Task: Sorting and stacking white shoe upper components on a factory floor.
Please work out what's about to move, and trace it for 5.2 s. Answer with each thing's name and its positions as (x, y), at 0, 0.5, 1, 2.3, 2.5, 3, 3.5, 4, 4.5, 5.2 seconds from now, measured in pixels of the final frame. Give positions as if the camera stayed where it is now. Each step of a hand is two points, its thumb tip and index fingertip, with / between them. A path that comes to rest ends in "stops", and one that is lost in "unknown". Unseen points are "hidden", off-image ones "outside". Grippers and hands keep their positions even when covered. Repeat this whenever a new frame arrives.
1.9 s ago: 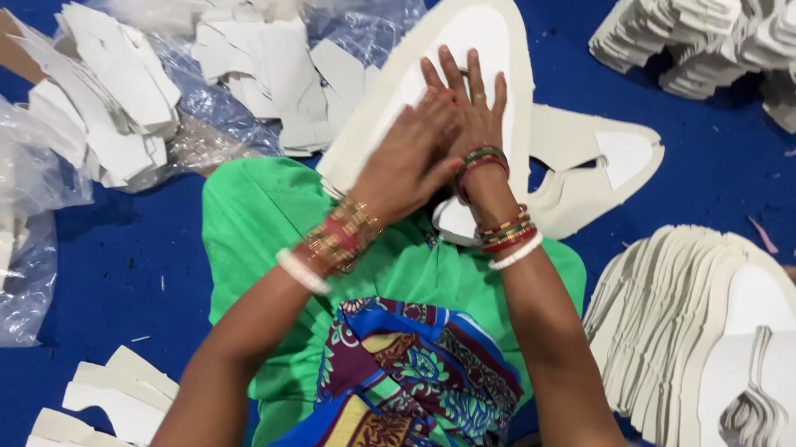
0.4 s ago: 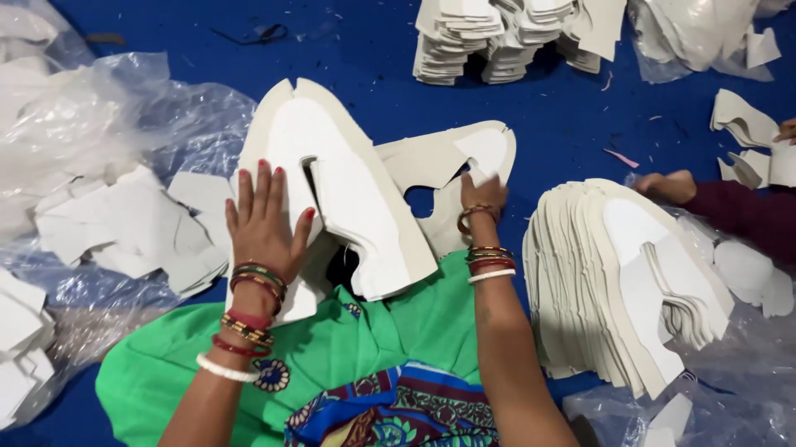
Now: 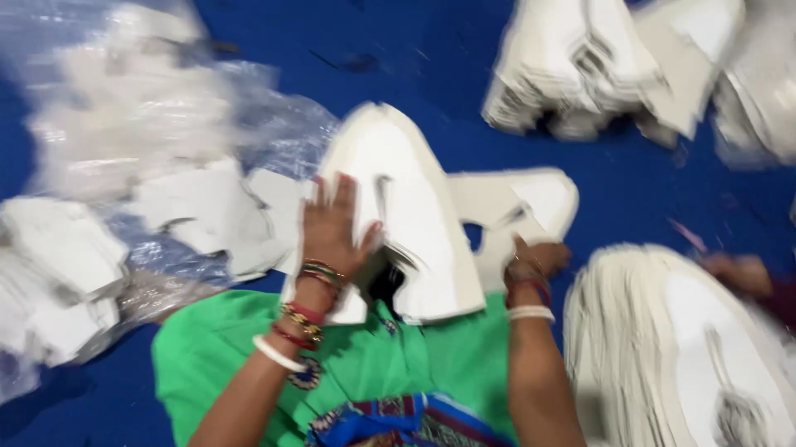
cream shoe upper with white toe patch: (512, 217) (486, 204) (444, 183) (370, 196) stops
left hand: (376, 223)/(345, 177) (369, 214)/(349, 169) (355, 227)/(362, 213) (233, 203)/(195, 171) (215, 192)/(206, 177) (207, 185)/(201, 177) (212, 199)/(200, 181) (208, 185)/(206, 183) (233, 183)/(205, 166) (230, 199)/(219, 192)

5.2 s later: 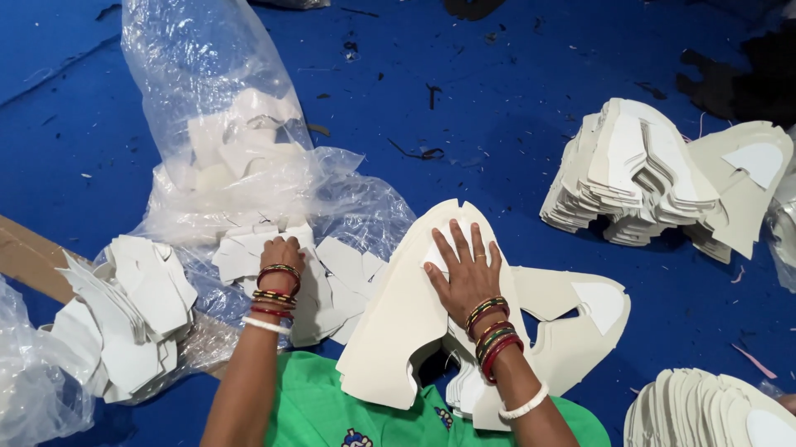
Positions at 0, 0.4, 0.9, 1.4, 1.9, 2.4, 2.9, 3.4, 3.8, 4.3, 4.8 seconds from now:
white side lining piece: (298, 267) (271, 206) (481, 264) (480, 306) (476, 305) (473, 305) (474, 301) (472, 305) (473, 305) (473, 307) (475, 311)
left hand: (301, 254)/(293, 246) (248, 231)/(229, 210) (379, 254)/(414, 184) (447, 246)/(455, 221) (439, 248)/(453, 236) (437, 255)/(457, 245) (461, 283)/(460, 246) (456, 305)/(459, 251) (456, 305)/(458, 250) (457, 302)/(460, 251) (462, 302)/(468, 249)
right hand: (428, 266)/(437, 230) (468, 271)/(450, 224) (493, 277)/(495, 262) (484, 303)/(494, 285) (480, 303)/(496, 281) (475, 305)/(499, 279) (474, 303)/(497, 274) (485, 375)/(478, 360) (480, 377)/(477, 363) (475, 374)/(476, 360) (467, 302)/(502, 262)

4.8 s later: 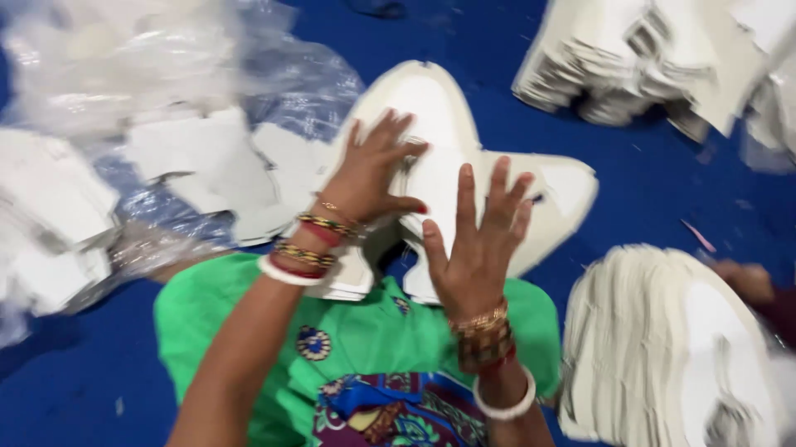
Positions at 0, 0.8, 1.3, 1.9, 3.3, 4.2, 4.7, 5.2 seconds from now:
white side lining piece: hidden (228, 167) (236, 166) (243, 184) (361, 185) stops
left hand: (422, 211)/(427, 147) (216, 160)/(198, 126) (228, 129)/(226, 125) (230, 164)/(221, 154) (347, 194)/(345, 165) (350, 204)/(346, 174) (351, 202)/(345, 173) (354, 237)/(334, 179)
right hand: (425, 219)/(468, 168) (391, 199)/(411, 147) (396, 200)/(417, 149) (398, 199)/(416, 145) (421, 147)/(421, 107) (419, 146)/(420, 104) (416, 148)/(411, 109) (401, 156)/(394, 119)

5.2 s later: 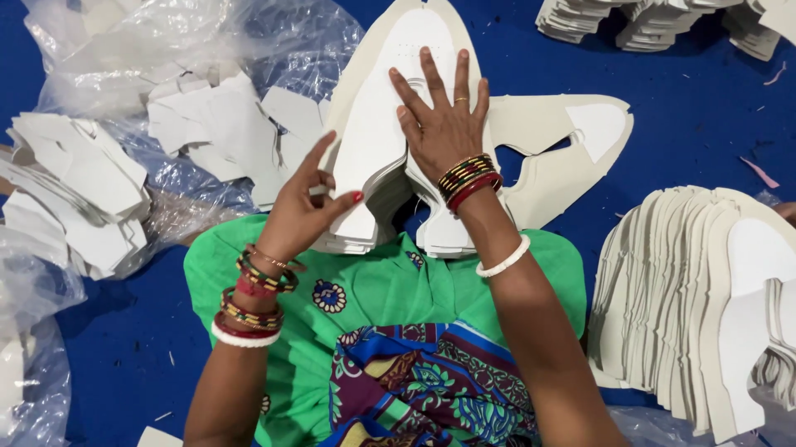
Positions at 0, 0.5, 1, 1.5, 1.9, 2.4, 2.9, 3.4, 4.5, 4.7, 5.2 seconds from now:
cream shoe upper with white toe patch: (547, 151) (547, 151) (547, 151) (547, 151) (547, 151) (547, 151) (547, 151) (549, 152) (394, 140) (388, 131) (403, 136)
left hand: (354, 196)/(332, 138) (336, 217)/(338, 196) (340, 217)/(342, 197) (359, 184)/(340, 152) (433, 221)/(383, 147) (435, 232)/(388, 158) (405, 232)/(379, 157) (402, 198)/(354, 122) (289, 208)/(314, 201) (290, 206)/(305, 193) (233, 158)/(216, 147)
right hand: (402, 111)/(392, 72) (402, 111)/(391, 75) (402, 110)/(390, 75) (400, 100)/(390, 63) (353, 147)/(348, 97) (334, 94)/(349, 41) (511, 32)/outside (575, 179)/(612, 179) (454, 129)/(478, 97) (444, 108)/(478, 54) (360, 104)/(359, 51)

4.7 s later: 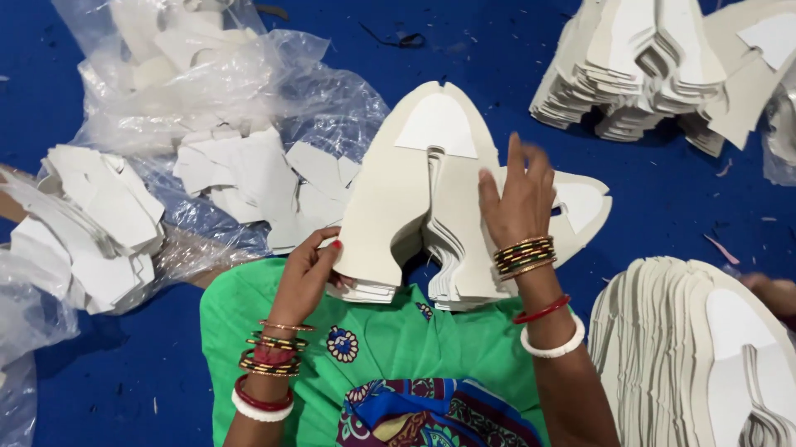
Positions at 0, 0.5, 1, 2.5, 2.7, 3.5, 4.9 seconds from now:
white side lining piece: hidden (272, 177) (272, 177) (285, 167) (278, 142) (277, 87) (472, 206)
left hand: (337, 244)/(348, 235) (279, 198)/(263, 187) (277, 178)/(246, 147) (255, 144)/(251, 139) (244, 138)/(240, 125) (250, 96)/(240, 72) (420, 162)/(451, 147)
right hand: (481, 175)/(513, 137) (409, 164)/(412, 123) (408, 167)/(411, 127) (414, 158)/(417, 122) (441, 132)/(424, 111) (297, 161)/(316, 94) (486, 202)/(486, 198)

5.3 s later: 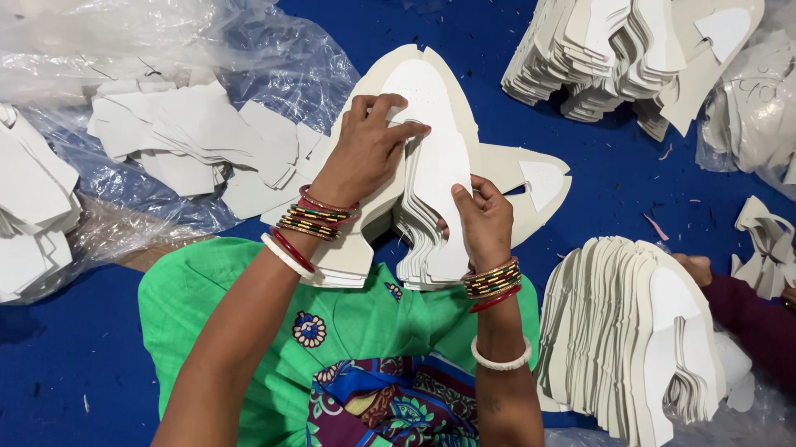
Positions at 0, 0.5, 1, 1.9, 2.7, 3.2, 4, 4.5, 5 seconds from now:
white side lining piece: (444, 190) (444, 192) (442, 193) (437, 193) (441, 192) (426, 199) stops
left hand: (398, 142)/(425, 131) (423, 202)/(430, 129) (415, 198)/(422, 129) (414, 199)/(421, 127) (418, 202)/(423, 129) (409, 199)/(410, 127) (187, 121)/(148, 88) (181, 117)/(169, 102) (209, 123)/(200, 121)
right hand: (457, 186)/(457, 178) (453, 182)/(461, 171) (466, 241)/(455, 223) (448, 263)/(456, 237) (448, 259)/(473, 272) (451, 223)/(471, 179) (399, 178)/(422, 129) stops

